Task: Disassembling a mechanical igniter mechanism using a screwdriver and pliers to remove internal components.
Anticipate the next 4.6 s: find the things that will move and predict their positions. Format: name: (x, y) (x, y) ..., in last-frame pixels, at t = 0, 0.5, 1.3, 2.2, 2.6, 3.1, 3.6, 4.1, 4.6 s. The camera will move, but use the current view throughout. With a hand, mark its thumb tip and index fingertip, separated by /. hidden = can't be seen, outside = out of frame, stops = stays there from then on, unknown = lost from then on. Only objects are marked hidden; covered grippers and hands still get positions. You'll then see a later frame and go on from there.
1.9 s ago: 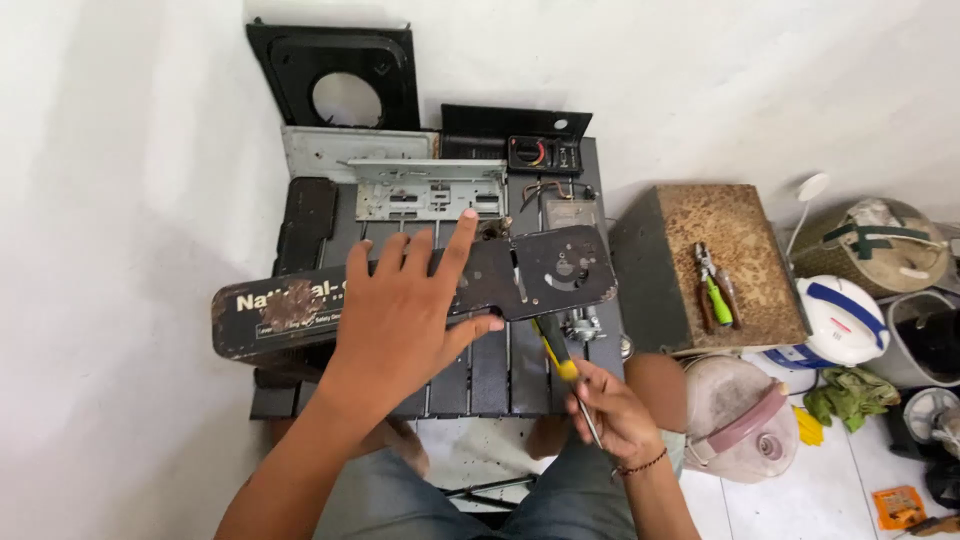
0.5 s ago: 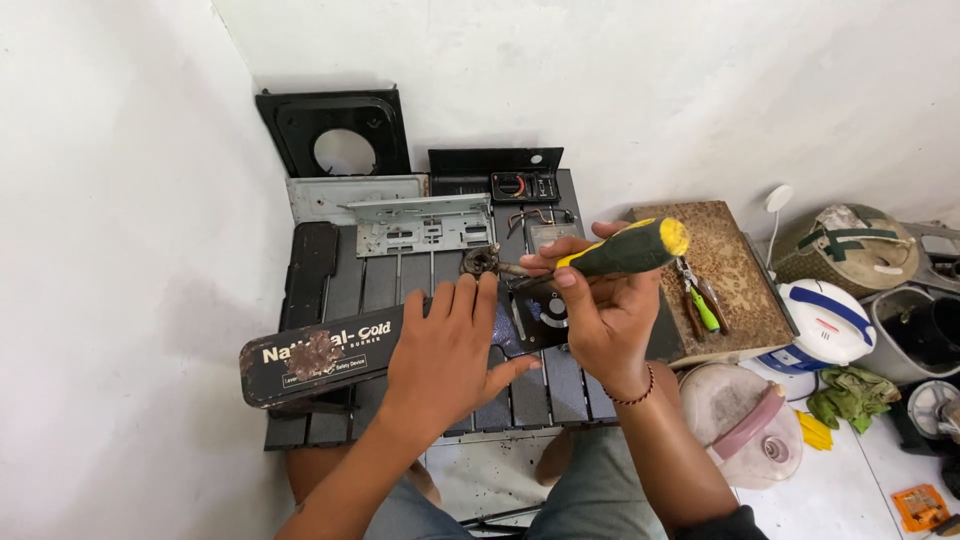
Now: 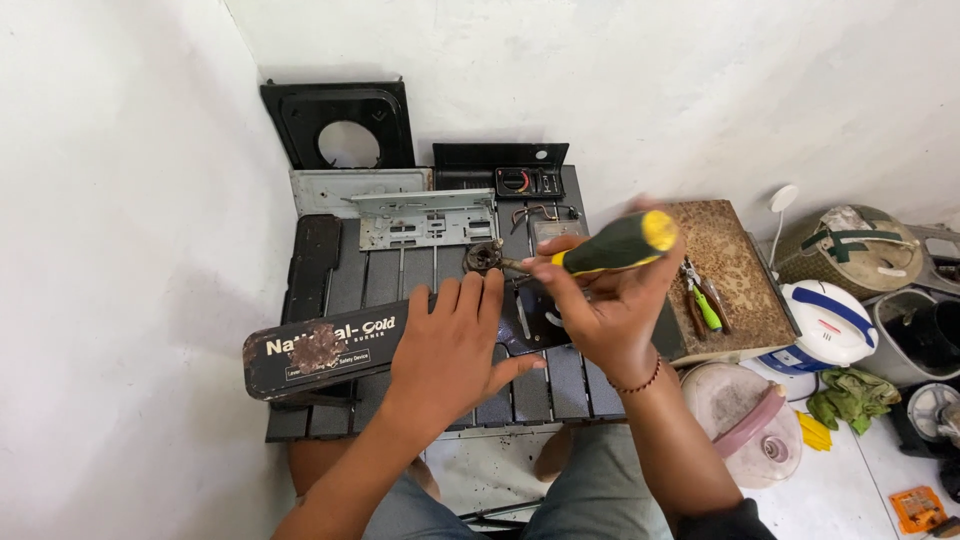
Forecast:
green and yellow screwdriver: (597, 252) (576, 223) (570, 202) (576, 203) (569, 203) (588, 203) (675, 209) hidden hidden
black National-Gold stove panel: (425, 332) (423, 326) (422, 316) (425, 316) (425, 314) (424, 313) (422, 313) (422, 313) (421, 305)
black metal stove frame: (318, 399) (315, 396) (315, 389) (317, 391) (318, 390) (316, 390) (316, 387) (315, 386) (311, 377)
left hand: (541, 359)/(494, 276) (539, 355)/(491, 273) (532, 344)/(486, 262) (524, 316)/(486, 259) (505, 279)/(512, 258) (507, 280)/(510, 263) (500, 269)/(512, 270) (504, 265)/(509, 269) (510, 248)/(501, 256)
right hand: (543, 268)/(645, 201) (597, 220)/(631, 154) (621, 198)/(591, 137) (646, 195)/(574, 156) (613, 206)/(570, 154) (602, 196)/(631, 142) (698, 224)/(717, 160) (551, 334)/(563, 334) (512, 329)/(519, 328)

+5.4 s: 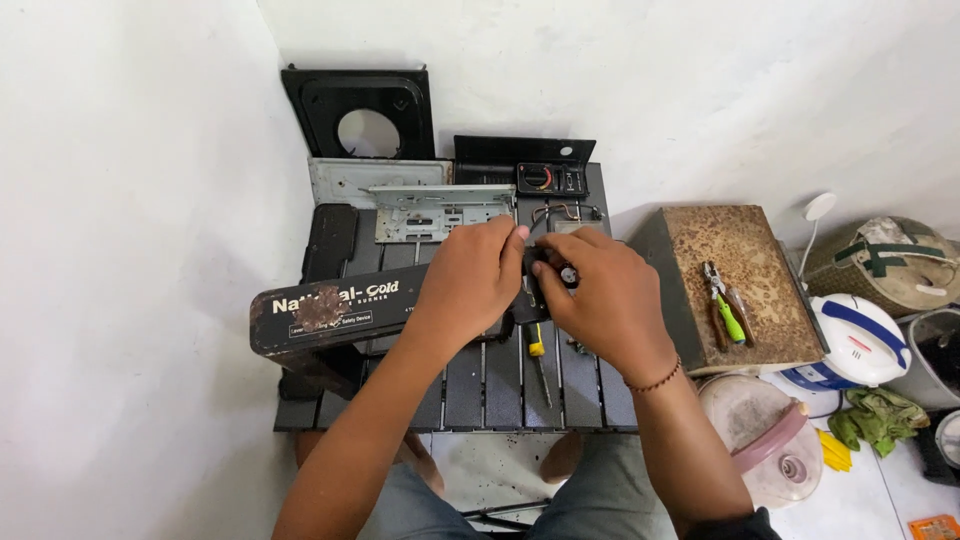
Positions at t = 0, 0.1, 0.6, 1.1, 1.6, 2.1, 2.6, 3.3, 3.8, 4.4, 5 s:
black National-Gold stove panel: (435, 297) (434, 297) (429, 291) (430, 290) (430, 285) (434, 304) (365, 251) (315, 270) (319, 278) (323, 285) (316, 299)
black metal stove frame: (327, 368) (326, 367) (315, 361) (319, 363) (321, 358) (318, 364) (423, 339) (569, 342) (564, 342) (556, 333) (542, 326)
left hand: (519, 228)/(511, 261) (510, 222)/(511, 255) (493, 316)/(473, 244) (486, 312)/(471, 249) (475, 300)/(472, 246) (463, 319)/(477, 262) (372, 285)/(374, 194) (331, 253)/(321, 255) (337, 270)/(315, 254) (346, 257)/(322, 259) (330, 319)/(333, 327)
right hand: (542, 265)/(539, 247) (532, 266)/(530, 245) (522, 248)/(521, 247) (604, 259)/(598, 254) (562, 292)/(573, 276) (498, 294)/(504, 286) (503, 288)/(515, 313) (673, 355)/(669, 396) (661, 355)/(659, 397) (646, 352)/(648, 390) (634, 348)/(625, 378)

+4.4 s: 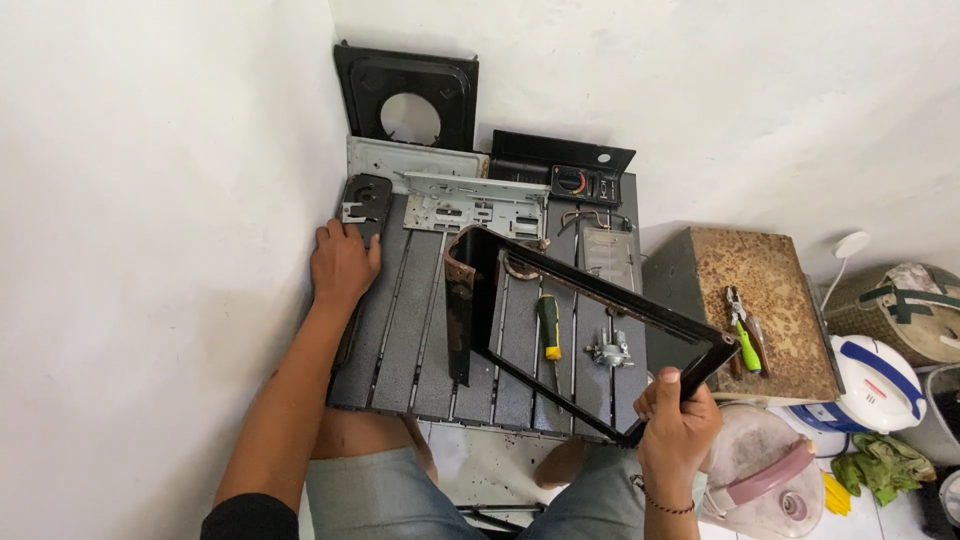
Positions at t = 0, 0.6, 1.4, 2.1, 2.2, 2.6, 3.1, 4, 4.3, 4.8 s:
black metal stove frame: (581, 337) (568, 329) (426, 299) (411, 261) (413, 256) (410, 250) (372, 284) (332, 252) (317, 252) (311, 250)
left hand: (375, 238)/(350, 237) (352, 297)/(354, 305) (390, 373)/(381, 329) (361, 362)/(319, 305) (356, 346)/(304, 282) (403, 372)/(375, 336) (386, 386)/(317, 334) (401, 348)/(321, 348) (392, 354)/(320, 348) (394, 359)/(321, 351)
right hand: (672, 368)/(669, 407) (661, 362)/(647, 392) (523, 251)/(545, 268) (497, 199)/(493, 218) (496, 204)/(488, 213) (478, 184)/(485, 178) (387, 193)/(369, 190) (392, 322)/(416, 273) (383, 317)/(407, 271) (386, 312)/(401, 276)

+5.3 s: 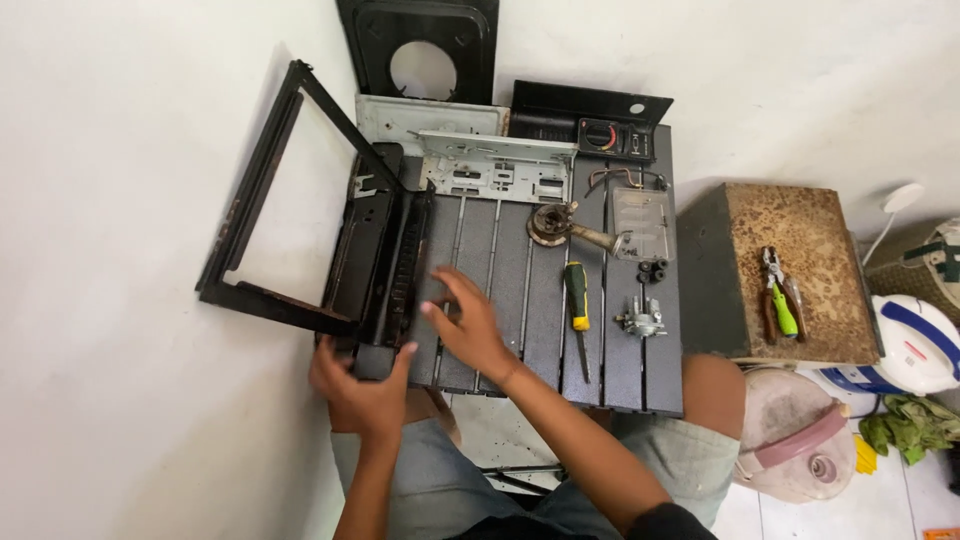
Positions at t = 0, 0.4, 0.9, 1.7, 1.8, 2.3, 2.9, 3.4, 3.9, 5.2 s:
green and yellow screwdriver: (579, 314) (579, 314) (579, 314) (579, 314) (579, 314) (579, 314) (577, 309) (591, 323) (626, 377) (589, 340)
metal gas burner with igniter: (558, 226) (558, 226) (558, 226) (558, 226) (560, 229) (519, 289) (481, 300) (481, 305) (473, 301) (492, 307)
left hand: (413, 345)/(326, 338) (469, 339)/(501, 317) (452, 308)/(519, 279) (514, 336)/(516, 330) (514, 336)/(514, 329) (471, 299)/(496, 279) (463, 292)/(493, 292) (468, 304)/(487, 291) (451, 295)/(489, 300) (495, 323)/(489, 294)
right hand: (421, 306)/(428, 273) (479, 432)/(462, 350) (462, 404)/(439, 345) (599, 246)/(618, 226) (582, 248)/(594, 230) (558, 300)/(553, 292) (568, 324)/(594, 322) (591, 336)/(573, 333) (667, 340)/(599, 344) (597, 340)/(582, 318)

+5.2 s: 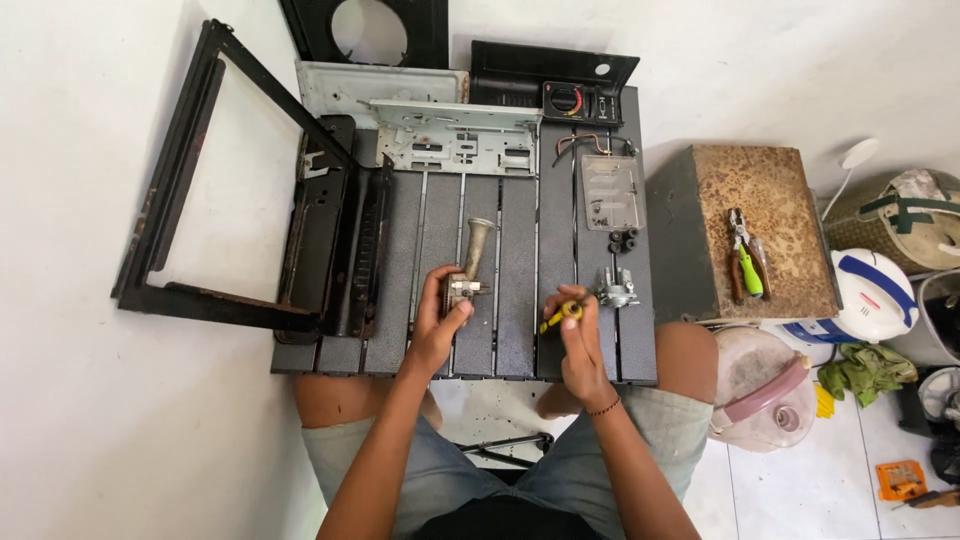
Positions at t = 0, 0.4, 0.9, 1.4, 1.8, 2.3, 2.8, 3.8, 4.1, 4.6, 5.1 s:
green and yellow screwdriver: (564, 315) (547, 335) (551, 347) (556, 335) (563, 342) (556, 340) (555, 322) (557, 317) stops
left hand: (466, 304)/(459, 274) (487, 317)/(452, 274) (490, 321)/(460, 278) (490, 315)/(461, 273) (481, 315)/(464, 275) (472, 315)/(464, 280) (476, 317)/(455, 275) (471, 319)/(452, 277) (472, 317)/(453, 275) (473, 315)/(454, 274) (479, 311)/(448, 274)
right hand: (572, 315)/(556, 293) (546, 348)/(542, 316) (549, 354)/(543, 330) (558, 345)/(548, 332) (562, 332)/(569, 373) (551, 324)/(556, 362) (562, 316)/(579, 345) (550, 330)/(565, 305) (558, 319)/(566, 309) (565, 313)/(570, 333) (572, 311)/(584, 335)

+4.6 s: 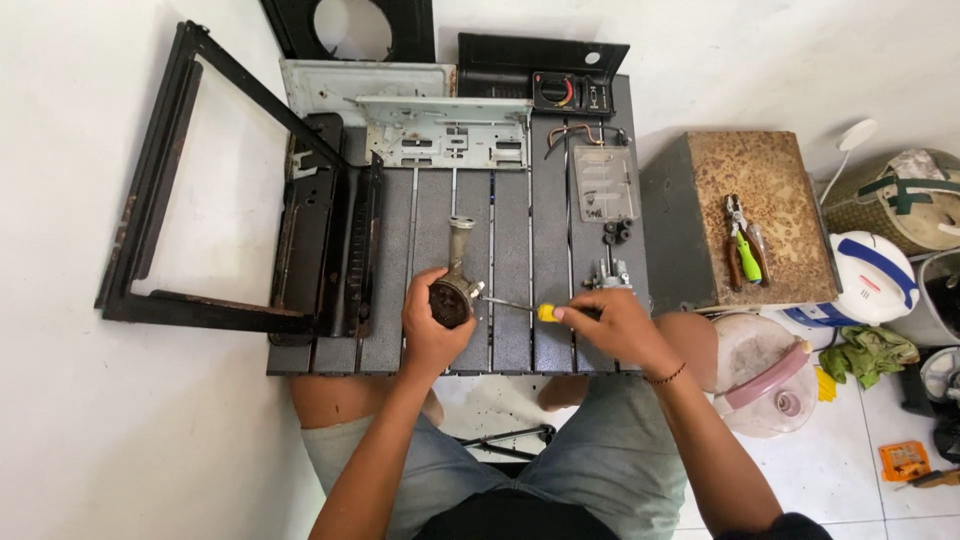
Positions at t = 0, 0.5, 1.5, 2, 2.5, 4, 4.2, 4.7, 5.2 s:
metal gas burner with igniter: (451, 295) (444, 292) (436, 289) (429, 283) (432, 273) (421, 280) stops
left hand: (466, 313)/(445, 272) (472, 308)/(439, 272) (458, 294)/(434, 279) (448, 282)/(429, 275) (456, 268)/(433, 268) (436, 278)/(418, 270) stops
right hand: (558, 307)/(565, 327) (566, 304)/(578, 329) (545, 322)/(554, 301) (534, 321)/(545, 303) (532, 313)/(536, 298) (457, 302)/(459, 275) (458, 292)/(457, 284) (468, 290)/(468, 288) (468, 294)/(470, 289)

